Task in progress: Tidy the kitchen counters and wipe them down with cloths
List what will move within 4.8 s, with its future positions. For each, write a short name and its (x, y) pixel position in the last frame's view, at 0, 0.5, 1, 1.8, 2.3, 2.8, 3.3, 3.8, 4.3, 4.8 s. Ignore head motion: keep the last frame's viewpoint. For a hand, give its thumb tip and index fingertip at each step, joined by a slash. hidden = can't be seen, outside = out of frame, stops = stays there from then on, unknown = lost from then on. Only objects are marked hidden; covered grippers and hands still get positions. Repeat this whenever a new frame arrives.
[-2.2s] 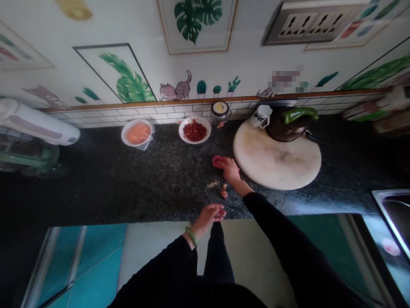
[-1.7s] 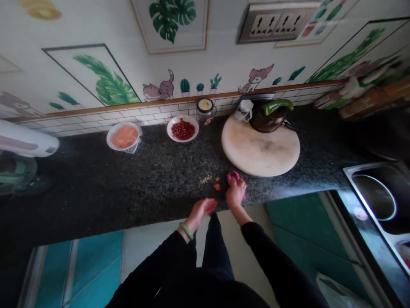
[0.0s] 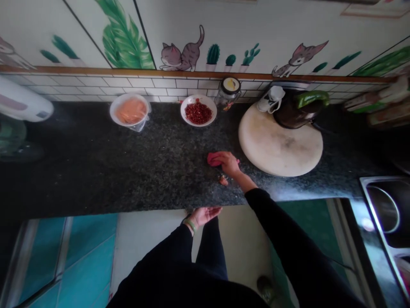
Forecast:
pink cloth: (215, 159) (239, 172) (294, 189) (238, 165) (221, 179) (218, 182) (227, 170) (220, 181) (219, 191) (236, 181)
small pile of food scraps: (223, 181) (223, 181) (223, 181) (223, 181) (222, 188) (221, 194) (222, 193) (222, 194) (221, 197) (221, 199)
left hand: (212, 205)/(218, 204) (217, 200)/(224, 196) (218, 199)/(223, 196) (219, 200)/(225, 198) (222, 199)/(229, 198) (223, 200)/(231, 199) (222, 199)/(230, 197) (222, 201)/(232, 200) (223, 198)/(230, 196) (222, 200)/(228, 194)
right hand: (221, 161)/(211, 160) (245, 179)/(238, 168) (299, 185)/(300, 179) (241, 176)/(235, 166) (227, 182)/(217, 181) (226, 179)/(216, 182) (234, 170)/(222, 167) (226, 177)/(219, 183) (223, 193)/(217, 197) (243, 188)/(233, 181)

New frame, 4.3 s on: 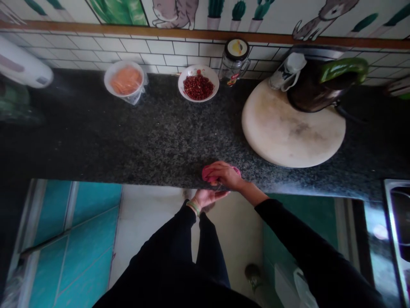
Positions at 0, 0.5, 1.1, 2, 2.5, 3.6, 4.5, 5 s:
pink cloth: (209, 174) (229, 166) (212, 190) (239, 172) (198, 190) (201, 206) outside outside
small pile of food scraps: (213, 181) (215, 185) (211, 188) (206, 193) hidden (188, 198) outside hidden
left hand: (215, 183)/(223, 182) (213, 185)/(221, 180) (211, 185)/(215, 184) (208, 190)/(212, 184) (204, 189)/(203, 186) (196, 195)/(198, 196) outside outside
right hand: (213, 176)/(205, 179) (237, 174)/(226, 166) (221, 189)/(209, 188) (241, 174)/(231, 171) (207, 192)/(197, 188) (204, 209)/(199, 204) outside outside

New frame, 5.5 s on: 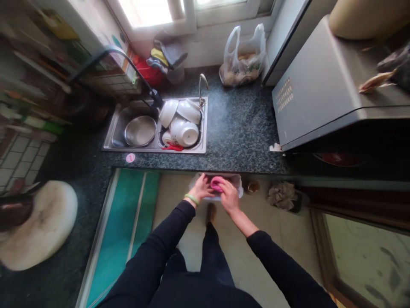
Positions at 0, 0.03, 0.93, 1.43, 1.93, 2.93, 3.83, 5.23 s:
pink cloth: (217, 184) (214, 184) (212, 186) (223, 193) (225, 175) (215, 180) (221, 190) (94, 261)
left hand: (205, 173)/(214, 176) (205, 173)/(215, 176) (201, 171)/(215, 177) (217, 192)/(218, 180) (208, 182)/(211, 182) (203, 169)/(208, 172) (198, 181)/(202, 182) (61, 239)/(73, 238)
right hand: (219, 193)/(211, 185) (218, 193)/(210, 186) (215, 194)/(210, 185) (230, 187)/(222, 185) (240, 181)/(235, 175) (234, 185)/(231, 183) (248, 193)/(244, 190) unknown

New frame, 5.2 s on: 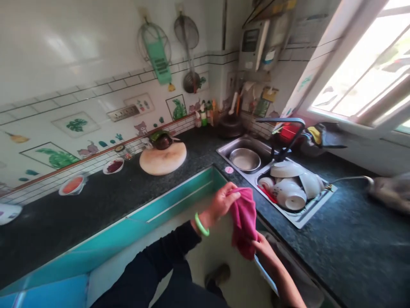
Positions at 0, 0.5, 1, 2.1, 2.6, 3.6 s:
pink cloth: (244, 220) (195, 193) (210, 146) (170, 183) (126, 193) (129, 191)
left hand: (241, 193)/(238, 196) (195, 217)/(199, 208) (176, 181)/(175, 175) (138, 202)/(136, 197) (118, 206)/(119, 200) (113, 209)/(112, 195)

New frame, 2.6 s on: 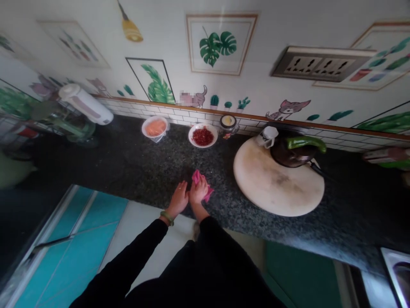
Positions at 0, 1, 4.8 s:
pink cloth: (201, 184) (209, 193) (217, 162)
left hand: (186, 192)/(188, 182) (179, 187)/(183, 166) (178, 189)/(183, 167)
right hand: (196, 181)/(198, 174) (215, 191)/(221, 183) (222, 164)/(218, 158)

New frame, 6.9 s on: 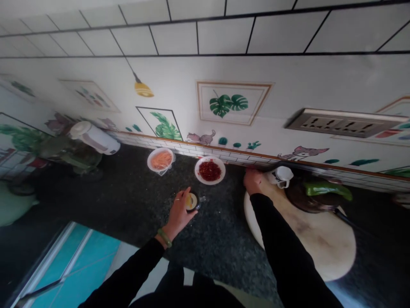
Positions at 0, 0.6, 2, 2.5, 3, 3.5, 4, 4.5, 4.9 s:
pink cloth: (224, 200) (213, 219) (189, 218) (188, 220) (197, 223) (207, 209) (208, 204) (215, 214) (208, 214)
glass jar with yellow lid: (192, 202) (191, 201) (190, 208) (190, 208) (192, 208) (194, 211) stops
left hand: (194, 210)/(190, 188) (193, 209)/(189, 187) (193, 221)/(191, 199) (193, 220)/(191, 200) (195, 220)/(189, 198) (192, 221)/(195, 198) stops

